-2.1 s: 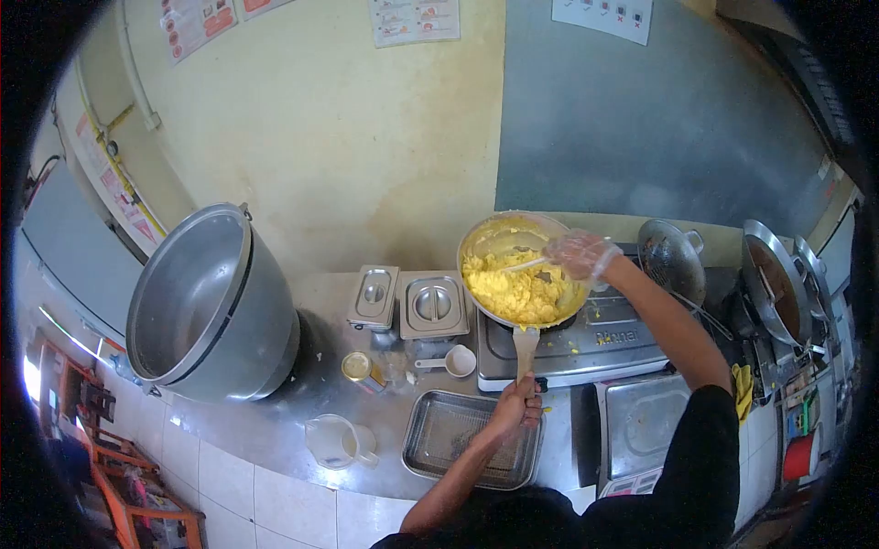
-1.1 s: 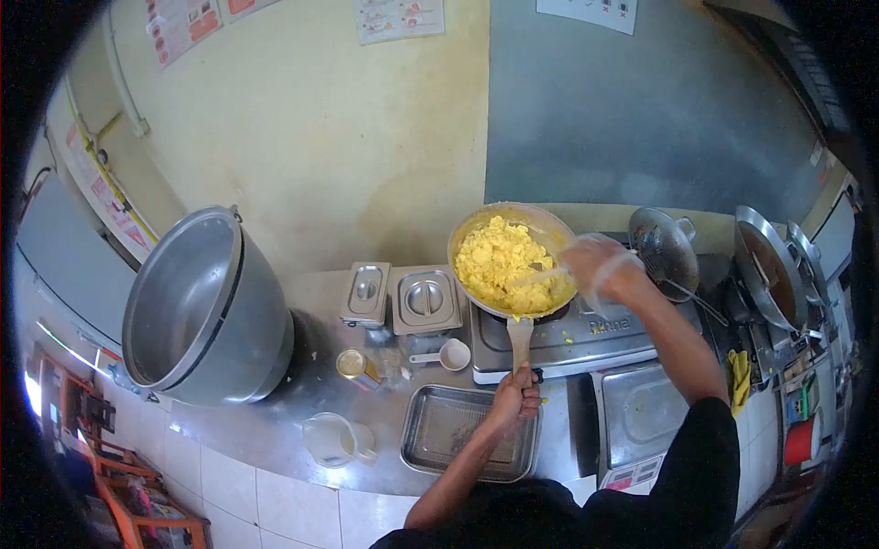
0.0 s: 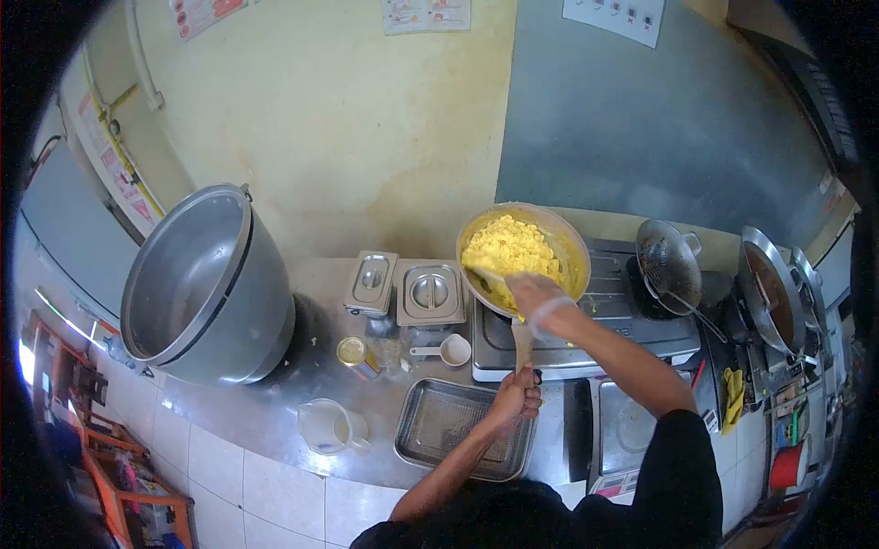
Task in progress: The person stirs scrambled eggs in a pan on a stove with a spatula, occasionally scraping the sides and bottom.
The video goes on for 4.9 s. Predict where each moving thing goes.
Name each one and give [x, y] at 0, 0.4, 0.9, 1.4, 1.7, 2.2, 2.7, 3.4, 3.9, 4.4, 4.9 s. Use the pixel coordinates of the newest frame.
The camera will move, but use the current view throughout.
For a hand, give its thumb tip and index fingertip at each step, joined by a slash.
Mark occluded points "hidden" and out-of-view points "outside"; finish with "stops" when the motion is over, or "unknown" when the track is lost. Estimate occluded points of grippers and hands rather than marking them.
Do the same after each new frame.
frying pan with scrambled eggs: [523, 264] [526, 264] [519, 275] [516, 270] [500, 291] [523, 264] [527, 261] [526, 259] [529, 260] [525, 258] [521, 258]
cream-colored spatula: [494, 277] [540, 248] [546, 264] [552, 281] [556, 292] [550, 263] [555, 236] [550, 296] [523, 242] [564, 227] [534, 271]
left hand: [530, 362]/[536, 380] [525, 363]/[533, 379] [536, 355]/[544, 357] [557, 346]/[565, 351] [545, 366]/[545, 383] [547, 367]/[552, 356] [534, 359]/[537, 378] [531, 361]/[536, 378] stops
right hand: [523, 291]/[521, 288] [555, 252]/[560, 251] [527, 272]/[520, 257] [489, 307]/[481, 292] [508, 302]/[500, 288] [586, 271]/[580, 261] [567, 239]/[575, 233] [573, 291]/[574, 287] [543, 252]/[543, 250] [578, 228]/[582, 222] [557, 258]/[553, 258]

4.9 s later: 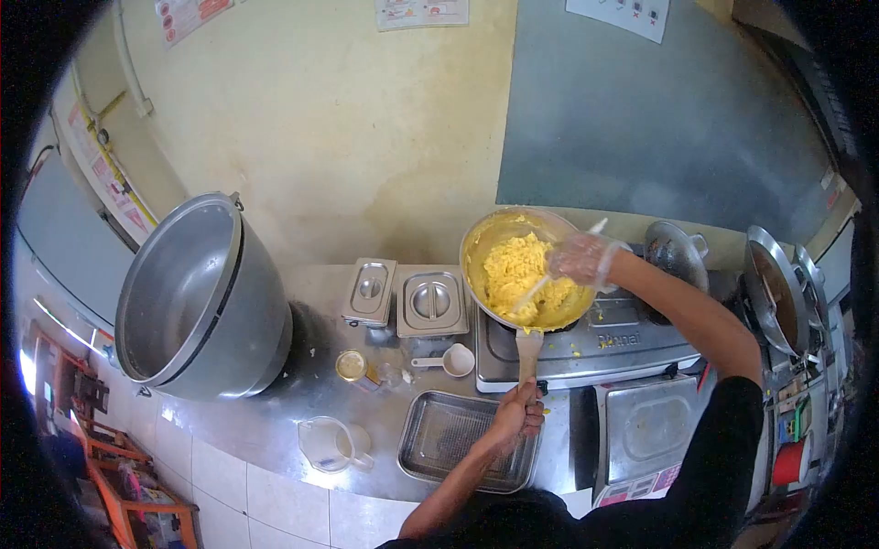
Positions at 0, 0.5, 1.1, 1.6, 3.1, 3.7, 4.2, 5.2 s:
cream-colored spatula: [541, 283] [563, 302] [543, 263] [560, 296] [542, 235] [587, 274] [544, 272] [552, 262]
right hand: [564, 269]/[560, 268] [588, 301]/[583, 299] [561, 261]/[558, 260] [592, 290]/[586, 290] [559, 235]/[572, 235] [630, 283]/[626, 279] [558, 279]/[559, 278] [575, 269]/[575, 268]

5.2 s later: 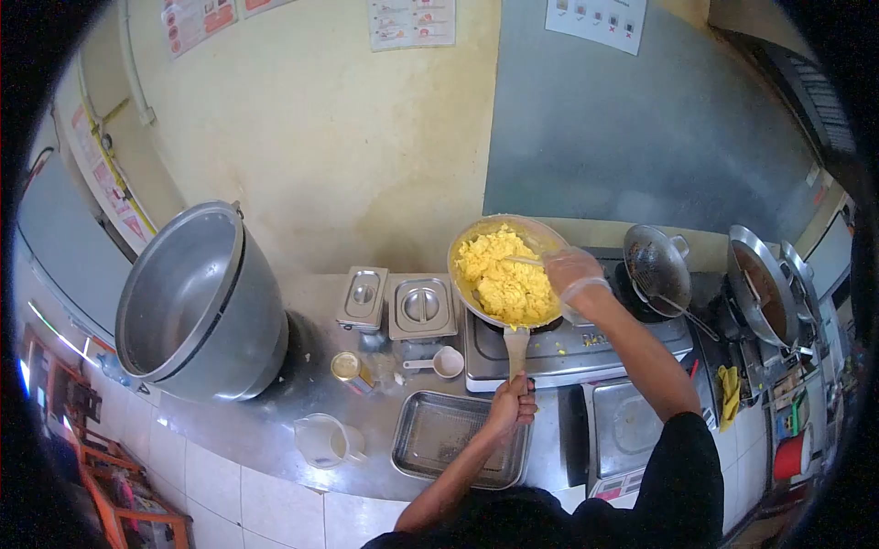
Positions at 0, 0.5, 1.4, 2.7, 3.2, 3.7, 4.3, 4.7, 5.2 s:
frying pan with scrambled eggs: [512, 273] [514, 274] [535, 280] [531, 284] [563, 286] [563, 288] [549, 301] [544, 302] [539, 300]
cream-colored spatula: [532, 261] [538, 300] [559, 325] [564, 289] [600, 307] [619, 298] [539, 302] [574, 321] [548, 292]
left hand: [522, 371]/[530, 386] [521, 371]/[527, 387] [540, 380]/[546, 396] [538, 384]/[545, 398] [556, 381]/[567, 394] [549, 376]/[559, 391] [539, 394]/[550, 410] stops
right hand: [553, 266]/[554, 266] [568, 308]/[567, 304] [585, 326]/[584, 324] [579, 306]/[580, 302] [621, 309]/[615, 306] [637, 316]/[636, 309] [563, 313]/[562, 311] [591, 338]/[591, 337] [576, 306]/[575, 301]

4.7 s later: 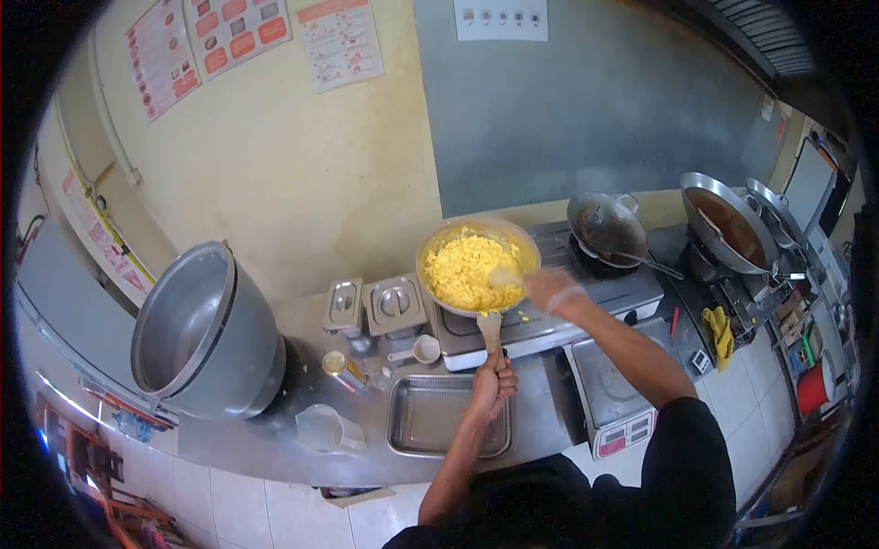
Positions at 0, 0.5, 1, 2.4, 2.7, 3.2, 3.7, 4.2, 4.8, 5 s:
cream-colored spatula: [512, 279] [483, 258] [484, 292] [461, 270] [493, 247] [501, 288] [498, 254] [503, 232] [514, 265] [502, 290]
right hand: [531, 290]/[533, 291] [509, 264]/[510, 262] [507, 291]/[509, 291] [469, 272]/[471, 273] [520, 255]/[518, 248] [521, 290]/[522, 290] [525, 250]/[522, 249] [515, 234]/[517, 227] [547, 256]/[546, 254] [524, 289]/[525, 288]

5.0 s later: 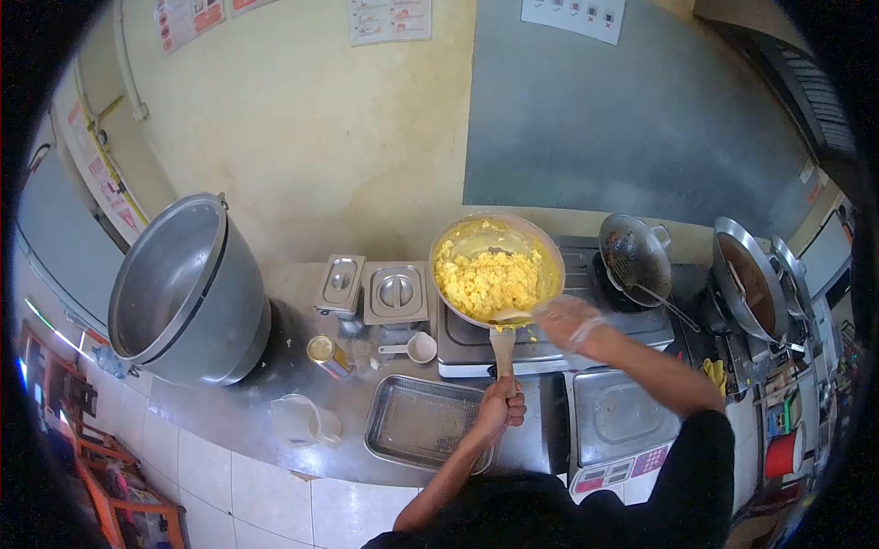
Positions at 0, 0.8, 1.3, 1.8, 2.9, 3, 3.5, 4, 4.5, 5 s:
cream-colored spatula: [523, 314] [554, 284] [543, 287] [523, 253] [499, 282] [510, 279] [531, 263] [507, 261] [526, 295] [494, 270]
right hand: [548, 319]/[548, 317] [575, 272]/[579, 269] [569, 284]/[569, 281] [536, 258]/[539, 252] [526, 288]/[525, 284] [534, 288]/[534, 284] [554, 278]/[554, 272] [526, 276]/[522, 272] [549, 298]/[549, 294] [509, 282]/[507, 276]

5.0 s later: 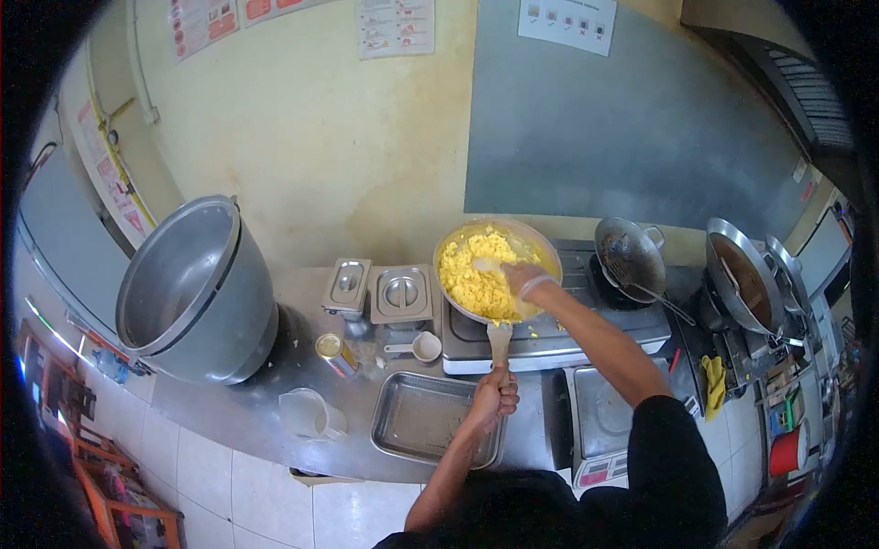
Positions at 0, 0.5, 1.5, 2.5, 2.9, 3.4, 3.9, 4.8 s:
cream-colored spatula: [494, 268] [513, 282] [498, 278] [551, 279] [544, 305] [502, 274] [546, 301] [551, 247]
right hand: [509, 278]/[507, 273] [535, 285]/[534, 283] [531, 283]/[525, 278] [573, 283]/[575, 281] [571, 311]/[570, 306] [516, 281]/[517, 274] [561, 298]/[563, 295] [565, 254]/[573, 256]

